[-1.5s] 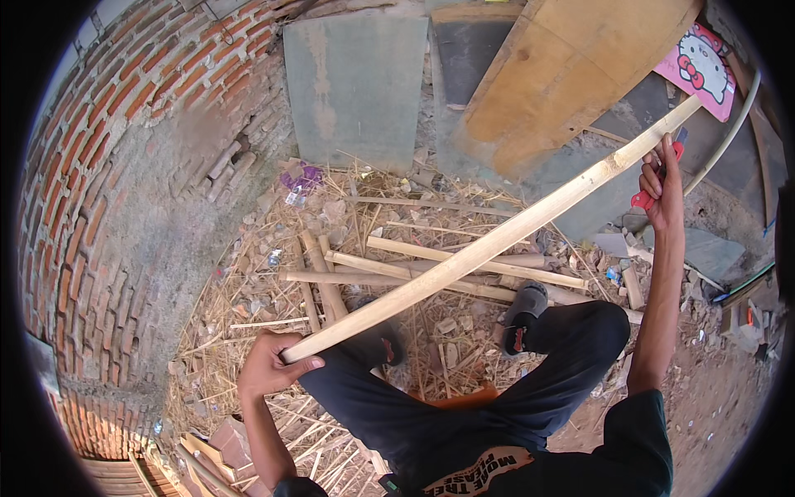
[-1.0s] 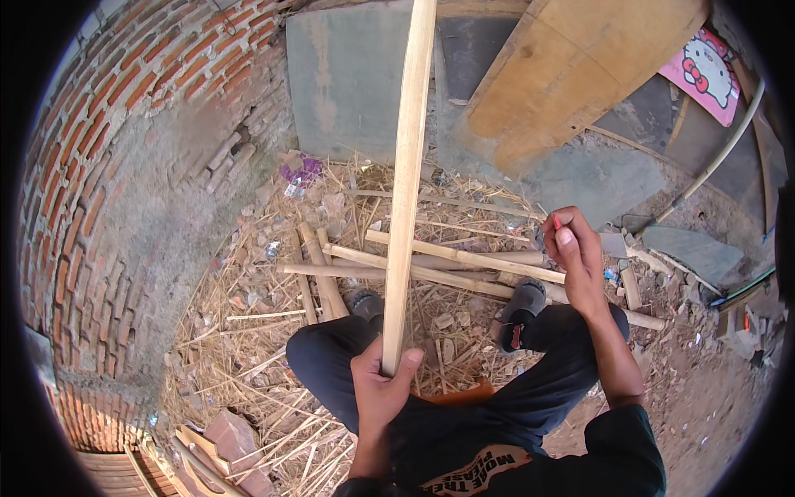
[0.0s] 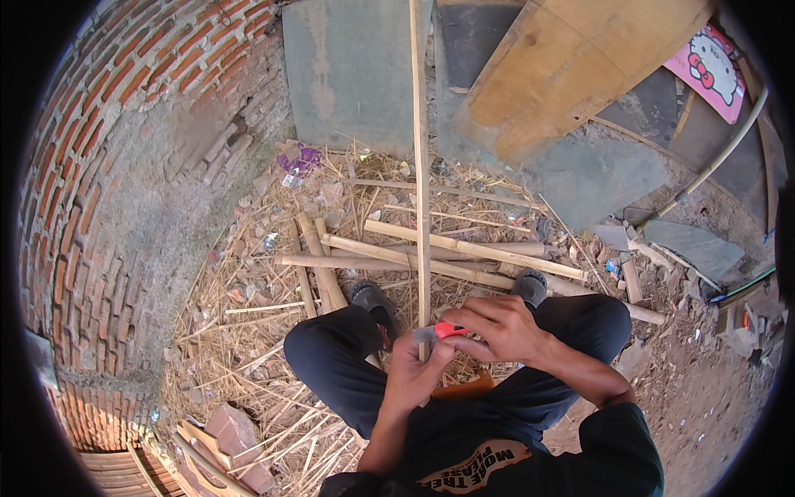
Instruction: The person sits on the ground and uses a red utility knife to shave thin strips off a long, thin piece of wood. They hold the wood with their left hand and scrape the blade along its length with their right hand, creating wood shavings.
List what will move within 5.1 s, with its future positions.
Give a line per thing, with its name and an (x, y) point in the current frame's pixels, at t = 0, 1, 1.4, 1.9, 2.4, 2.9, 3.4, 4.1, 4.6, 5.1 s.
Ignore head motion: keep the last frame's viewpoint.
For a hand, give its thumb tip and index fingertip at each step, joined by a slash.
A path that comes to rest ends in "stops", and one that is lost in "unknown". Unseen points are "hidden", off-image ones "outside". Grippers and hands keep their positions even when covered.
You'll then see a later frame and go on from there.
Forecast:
long bamboo strip: (422, 193) (482, 189) (479, 185) (480, 183) (495, 191) (501, 192) (493, 189) (498, 192) (487, 196) (490, 201)
red utility knife: (450, 331) (517, 245) (486, 317) (459, 340) (501, 268) (497, 286) (463, 329) (473, 318) (477, 303) (501, 264)
left hand: (447, 345)/(453, 343) (455, 358)/(447, 371) (459, 355)/(446, 349) (468, 344)/(453, 337) (456, 351)/(448, 354) (457, 354)/(446, 346) (453, 336)/(446, 336) (449, 339)/(439, 347) (441, 348)/(432, 358) (437, 369)/(430, 373)
right hand: (446, 344)/(446, 320) (502, 254)/(510, 240) (476, 323)/(483, 301) (455, 353)/(461, 331) (490, 281)/(496, 261) (487, 295)/(493, 276) (462, 340)/(466, 321) (468, 326)/(474, 307) (470, 313)/(476, 296) (493, 273)/(500, 257)

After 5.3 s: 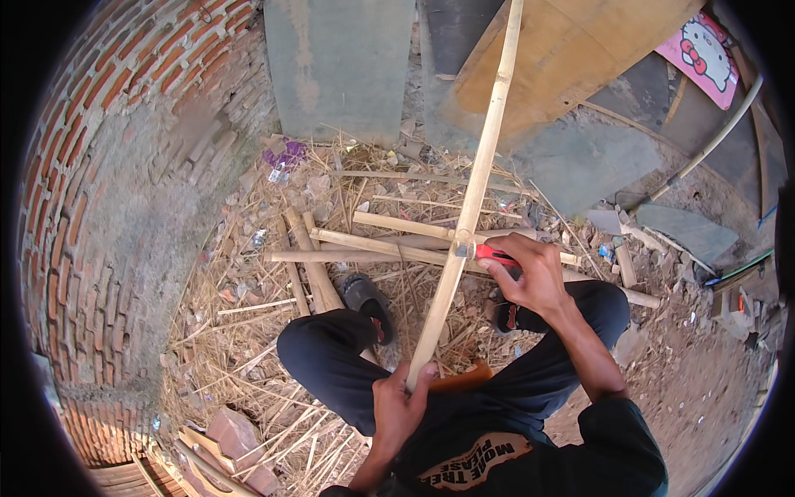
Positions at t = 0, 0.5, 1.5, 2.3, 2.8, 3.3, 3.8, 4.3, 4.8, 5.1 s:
long bamboo strip: (477, 189) (464, 192) (492, 226) (418, 191) (462, 181) (475, 179) (479, 182) (497, 195) (498, 214) (499, 217)
red utility knife: (491, 253) (481, 255) (547, 164) (490, 276) (451, 320) (451, 319) (467, 296) (515, 233) (540, 185) (545, 167)
left hand: (431, 365)/(426, 368) (423, 371)/(418, 376) (414, 411)/(403, 423) (406, 360)/(407, 370) (444, 332)/(438, 327) (445, 324)/(432, 326) (437, 325)/(430, 335) (440, 351)/(430, 359) (432, 379)/(429, 379) (427, 383)/(424, 394)
right hand: (485, 265)/(492, 249) (477, 266)/(481, 247) (538, 160)/(545, 156) (479, 280)/(483, 268) (450, 332)/(449, 311) (451, 332)/(451, 311) (460, 309)/(467, 289) (503, 240)/(509, 228) (530, 188)/(535, 182) (538, 168)/(542, 167)

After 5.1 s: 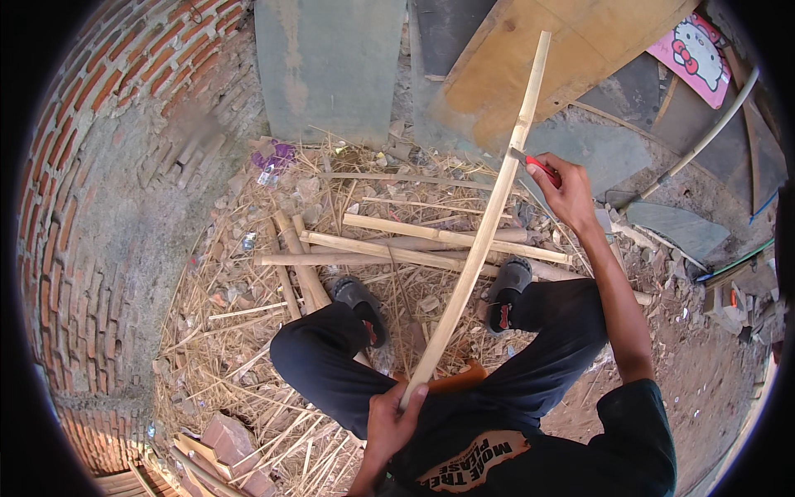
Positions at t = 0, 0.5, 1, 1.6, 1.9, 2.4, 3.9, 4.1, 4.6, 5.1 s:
long bamboo strip: (492, 217) (487, 210) (464, 228) (466, 214) (466, 212) (467, 211) (456, 246) (456, 246) (463, 240) (440, 207)
red utility knife: (538, 168) (529, 191) (507, 205) (446, 323) (445, 321) (455, 302) (500, 194) (501, 193) (497, 182) (472, 299)
left hand: (423, 385)/(419, 396) (412, 381)/(394, 377) (430, 339)/(408, 325) (449, 332)/(408, 309) (442, 329)/(405, 310) (433, 324)/(416, 317) (413, 376)/(404, 375) (416, 377)/(405, 377) (417, 379)/(413, 374) (427, 343)/(409, 326)
right hand: (531, 169)/(535, 167) (502, 192)/(501, 207) (482, 209)/(480, 221) (445, 337)/(447, 313) (445, 335)/(446, 312) (452, 313)/(457, 293) (492, 200)/(499, 188) (492, 199)/(499, 187) (496, 189)/(494, 192) (460, 310)/(468, 289)

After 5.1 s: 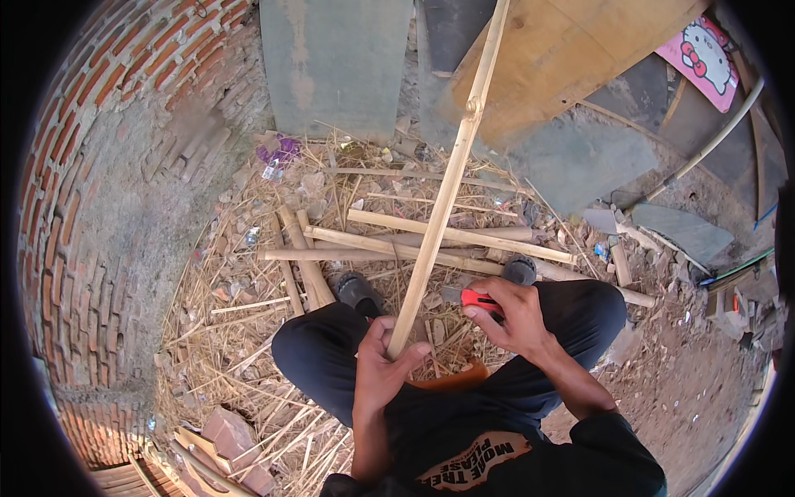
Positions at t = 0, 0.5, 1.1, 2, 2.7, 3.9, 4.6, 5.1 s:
long bamboo strip: (445, 205) (457, 193) (465, 193) (464, 193) (466, 201) (469, 223) (478, 215) (467, 196)
red utility knife: (476, 298) (443, 323) (448, 316) (452, 311) (458, 304) (513, 212) (528, 188) (484, 228)
left hand: (430, 342)/(412, 324) (447, 335)/(420, 314) (434, 324)/(424, 315) (431, 329)/(421, 324) (432, 339)/(418, 332) (425, 368)/(409, 363) (419, 374)/(417, 370) (419, 329)/(430, 327)
right hand: (463, 310)/(471, 288) (441, 335)/(444, 315) (442, 329)/(448, 308) (446, 323)/(452, 303) (452, 316)/(460, 296) (501, 219)/(507, 204) (525, 169)/(506, 192) (447, 237)/(439, 228)

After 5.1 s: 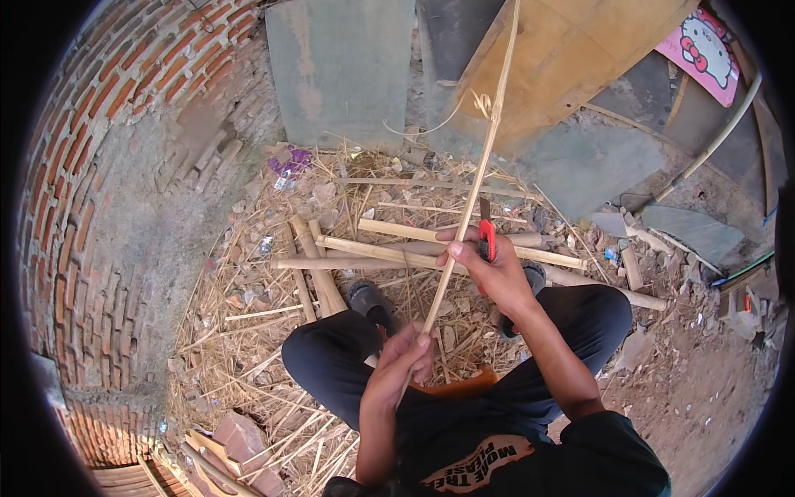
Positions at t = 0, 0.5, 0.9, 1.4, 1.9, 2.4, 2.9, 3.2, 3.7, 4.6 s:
long bamboo strip: (470, 205) (474, 209) (469, 191) (444, 183) (439, 177) (440, 174) (483, 181) (469, 177) (474, 175) (493, 175)
red utility knife: (487, 236) (513, 173) (506, 145) (514, 159) (445, 324) (438, 327) (523, 237) (466, 334) (453, 335) (467, 324)
left hand: (424, 335)/(436, 333) (414, 397)/(404, 369) (433, 378)/(441, 388) (449, 357)/(432, 360) (437, 332)/(432, 331) (425, 333)/(430, 336) (439, 359)/(439, 363) (454, 350)/(438, 342) (445, 344)/(435, 338) (439, 345)/(434, 352)
right hand: (451, 246)/(444, 237) (476, 170)/(467, 176) (474, 137)/(465, 143) (511, 164)/(497, 170) (443, 339)/(445, 313) (440, 341)/(440, 314) (515, 244)/(517, 238) (460, 347)/(465, 322) (451, 343)/(455, 321) (458, 338)/(466, 313)

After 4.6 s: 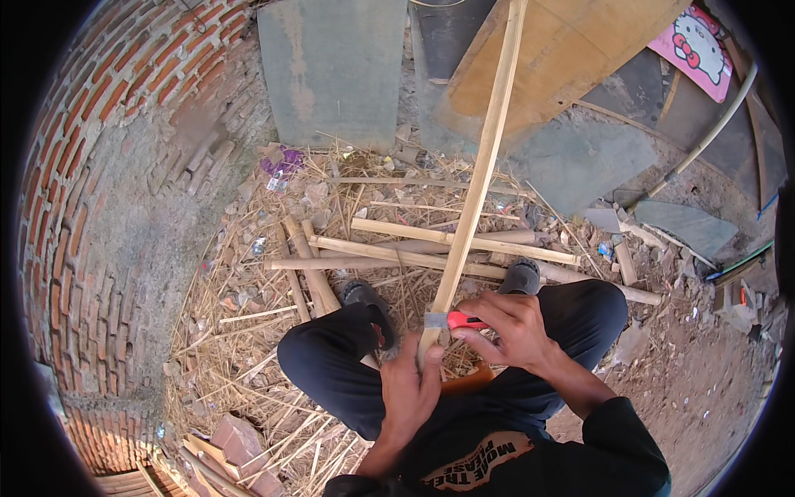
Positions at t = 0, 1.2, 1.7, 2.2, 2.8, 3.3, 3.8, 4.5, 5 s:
long bamboo strip: (484, 171) (483, 179) (508, 190) (477, 181) (457, 181) (456, 178) (463, 183) (467, 186) (470, 185)
red utility knife: (462, 321) (493, 246) (535, 203) (507, 249) (473, 275) (456, 308) (453, 303) (456, 306) (458, 298)
left hand: (434, 342)/(430, 349) (436, 354)/(422, 361) (435, 381)/(426, 393) (429, 353)/(438, 384) (437, 318)/(443, 322) (447, 319)/(433, 322) (446, 320)/(431, 321) (446, 332)/(430, 332) (447, 333)/(425, 335)
right hand: (453, 335)/(461, 310) (485, 258)/(489, 238) (529, 209)/(535, 201) (478, 255)/(467, 243) (430, 287)/(433, 263) (453, 321)/(457, 297) (451, 322)/(453, 299) (451, 319)/(456, 298) (452, 314)/(458, 295)

